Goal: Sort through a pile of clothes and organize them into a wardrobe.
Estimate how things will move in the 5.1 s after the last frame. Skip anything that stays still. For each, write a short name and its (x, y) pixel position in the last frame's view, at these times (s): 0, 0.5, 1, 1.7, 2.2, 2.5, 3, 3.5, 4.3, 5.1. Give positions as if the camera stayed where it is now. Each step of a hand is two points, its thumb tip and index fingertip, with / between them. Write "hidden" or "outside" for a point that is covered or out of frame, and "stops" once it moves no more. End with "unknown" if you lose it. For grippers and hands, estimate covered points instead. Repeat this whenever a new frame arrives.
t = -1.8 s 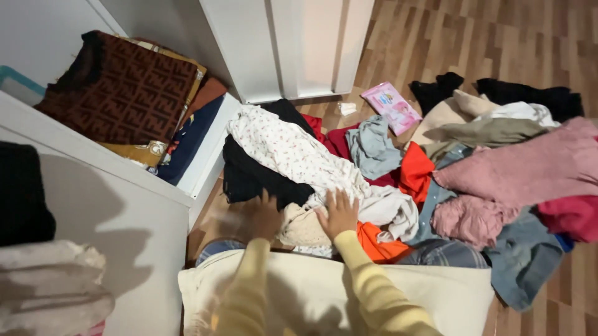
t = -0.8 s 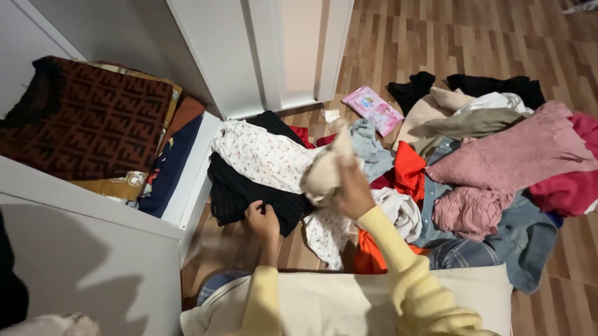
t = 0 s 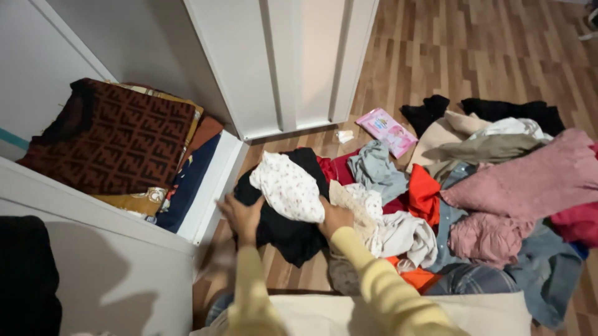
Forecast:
light blue shorts: (377, 169) (377, 169) (377, 169) (377, 169) (377, 169) (377, 169) (377, 169) (375, 164) (359, 230) (362, 234)
white floral garment: (294, 189) (351, 232) (526, 188) (524, 214) (562, 203) (554, 217) stops
black knit garment: (285, 231) (337, 281) (512, 256) (499, 261) (542, 249) (538, 271) stops
beige lace garment: (353, 210) (394, 250) outside outside stops
red satin garment: (326, 168) (326, 168) (326, 168) (375, 235) (371, 237) (393, 238) (419, 244) (444, 191) (465, 261) outside
dark red shorts: (343, 168) (343, 168) (343, 168) (343, 168) (343, 168) (343, 168) (343, 168) (339, 174) (329, 251) (348, 260)
purple leaf-print garment: hidden hidden (309, 252) (309, 252) (313, 248) (341, 244) (370, 272) stops
crumpled white garment: (408, 239) (408, 239) (408, 239) (408, 239) (408, 239) (423, 232) (456, 246) stops
left hand: (264, 196)/(224, 191) (315, 241)/(296, 232) (442, 207)/(455, 202) (355, 252)/(330, 219) (356, 261)/(343, 230) (378, 261)/(373, 230) (363, 228)/(361, 227) (368, 203)/(371, 182) (373, 268)/(369, 248) (360, 265)/(331, 238)
right hand: (319, 216)/(318, 198) (371, 246)/(378, 224) (571, 211)/outside (401, 227)/(409, 192) (471, 205)/(469, 188) (406, 225)/(431, 192) (403, 241)/(395, 229) (426, 216)/(425, 200) (370, 240)/(390, 206) (384, 223)/(373, 216)

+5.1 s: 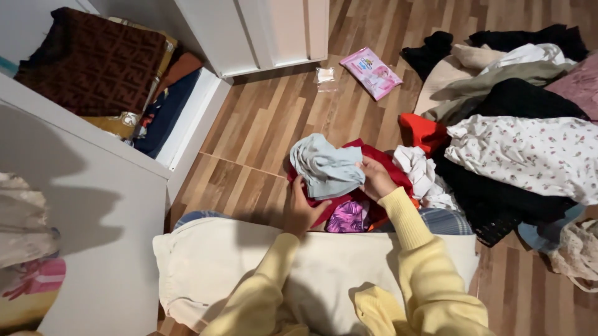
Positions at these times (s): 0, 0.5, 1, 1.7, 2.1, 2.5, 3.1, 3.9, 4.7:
light blue shorts: (326, 166) (331, 158) (327, 188) (318, 164) (299, 93) (295, 153) (297, 149) stops
red satin garment: (388, 173) (388, 173) (388, 173) (388, 173) (388, 173) (388, 173) (380, 197) (570, 137) (513, 127)
dark red shorts: (322, 201) (320, 214) (320, 214) (320, 214) (320, 214) (320, 214) (320, 214) (459, 118) (423, 130)
purple leaf-print garment: (349, 217) (349, 217) (349, 217) (349, 217) (349, 217) (349, 217) (355, 221) (452, 156) (411, 192)
left hand: (329, 201)/(302, 175) (304, 166)/(302, 158) (308, 175)/(307, 161) (214, 107)/(221, 107) (191, 85)/(193, 61) (249, 204)/(246, 199) (248, 203)/(244, 198) (289, 189)/(286, 175) (292, 203)/(286, 183)
right hand: (356, 162)/(346, 156) (376, 156)/(367, 150) (354, 168)/(350, 156) (407, 108)/(395, 99) (412, 91)/(405, 68) (348, 209)/(343, 184) (365, 199)/(367, 189) (462, 130)/(520, 101) (351, 188)/(357, 161)

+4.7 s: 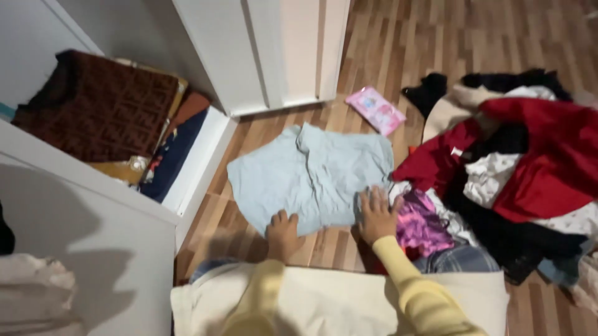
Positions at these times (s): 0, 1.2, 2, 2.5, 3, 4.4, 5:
light blue shorts: (310, 177) (297, 182) (319, 186) (322, 188) (320, 193) (331, 165) (313, 192)
purple leaf-print garment: (422, 222) (332, 185) (394, 150) outside (529, 249) stops
left hand: (302, 239)/(295, 217) (291, 217)/(292, 211) (296, 215)/(297, 206) (296, 215)/(293, 204) (277, 215)/(277, 202) (245, 193)/(231, 180) (297, 203)/(282, 189)
right hand: (360, 221)/(365, 193) (332, 206)/(335, 170) (429, 152)/(422, 154) (501, 146)/(553, 123) (357, 236)/(357, 230) (424, 189)/(425, 162) (344, 206)/(354, 186)

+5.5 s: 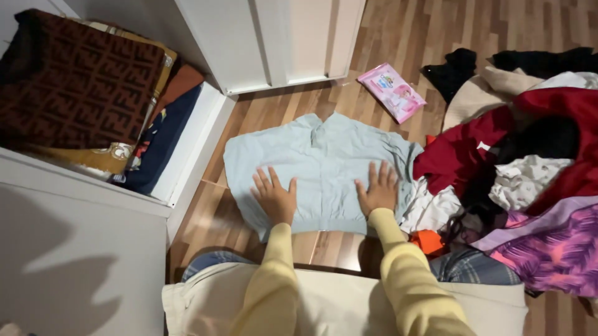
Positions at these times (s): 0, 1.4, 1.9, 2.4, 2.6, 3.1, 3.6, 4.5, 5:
light blue shorts: (322, 174) (318, 168) (319, 177) (317, 179) (320, 176) (352, 165) (355, 164) (334, 151) (334, 150)
left hand: (296, 179)/(270, 165) (299, 155)/(281, 138) (299, 188)/(278, 168) (254, 190)/(234, 192) (265, 175)/(252, 170) (338, 186)/(335, 166) (335, 193)/(335, 177) (327, 207)/(302, 171) (327, 196)/(327, 175)
right hand: (357, 182)/(373, 161) (353, 147)/(375, 127) (347, 184)/(364, 163) (340, 193)/(352, 167) (323, 203)/(330, 177) (336, 153)/(336, 158) (353, 134)/(354, 123) (338, 169)/(351, 157) (373, 172)/(382, 157)

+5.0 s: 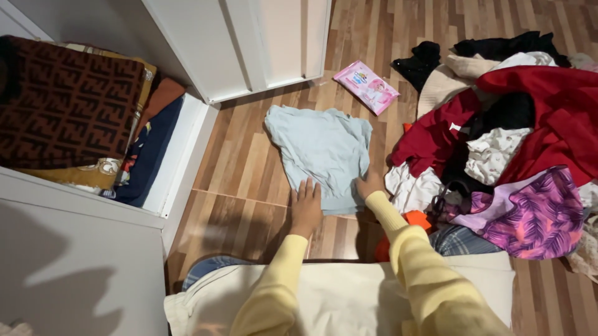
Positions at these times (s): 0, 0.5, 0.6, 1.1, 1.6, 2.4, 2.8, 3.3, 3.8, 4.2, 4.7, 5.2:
light blue shorts: (320, 157) (318, 160) (318, 158) (318, 154) (346, 114) (356, 209) (355, 138) (341, 167) (339, 106) (319, 184) (319, 178) (309, 173)
left hand: (318, 203)/(316, 182) (323, 159)/(313, 132) (320, 153)/(316, 132) (316, 205)/(313, 184) (309, 126)/(304, 94) (325, 148)/(328, 131) (339, 141)/(346, 125) (313, 103)/(320, 96) (302, 132)/(302, 134) (301, 230)/(306, 225) (293, 181)/(289, 183) (293, 185)/(285, 182)
right hand: (361, 175)/(367, 160) (340, 153)/(345, 120) (333, 161)/(336, 128) (335, 218)/(336, 174) (372, 131)/(369, 102) (338, 164)/(345, 122) (365, 139)/(371, 102) (383, 119)/(370, 108) (361, 134)/(365, 127) (348, 230)/(342, 220) (356, 168)/(360, 175) (347, 148)/(349, 150)

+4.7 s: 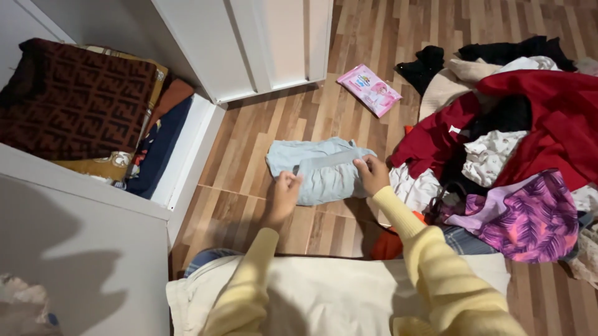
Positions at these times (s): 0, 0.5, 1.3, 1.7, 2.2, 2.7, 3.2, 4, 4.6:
light blue shorts: (320, 170) (309, 163) (314, 156) (314, 158) (316, 167) (324, 181) (324, 181) (281, 168) (243, 182)
left hand: (295, 173)/(293, 175) (296, 176)/(288, 174) (318, 181)/(313, 161) (313, 182)/(307, 162) (325, 199)/(303, 172) (303, 189)/(283, 175) (308, 187)/(296, 179) (319, 200)/(301, 176) (257, 198)/(238, 194)
right hand: (356, 161)/(360, 168) (348, 142)/(350, 145) (316, 175)/(314, 153) (319, 174)/(328, 151) (328, 187)/(339, 163) (345, 195)/(358, 175) (350, 194)/(367, 178) (403, 174)/(404, 154) (424, 154)/(438, 139)

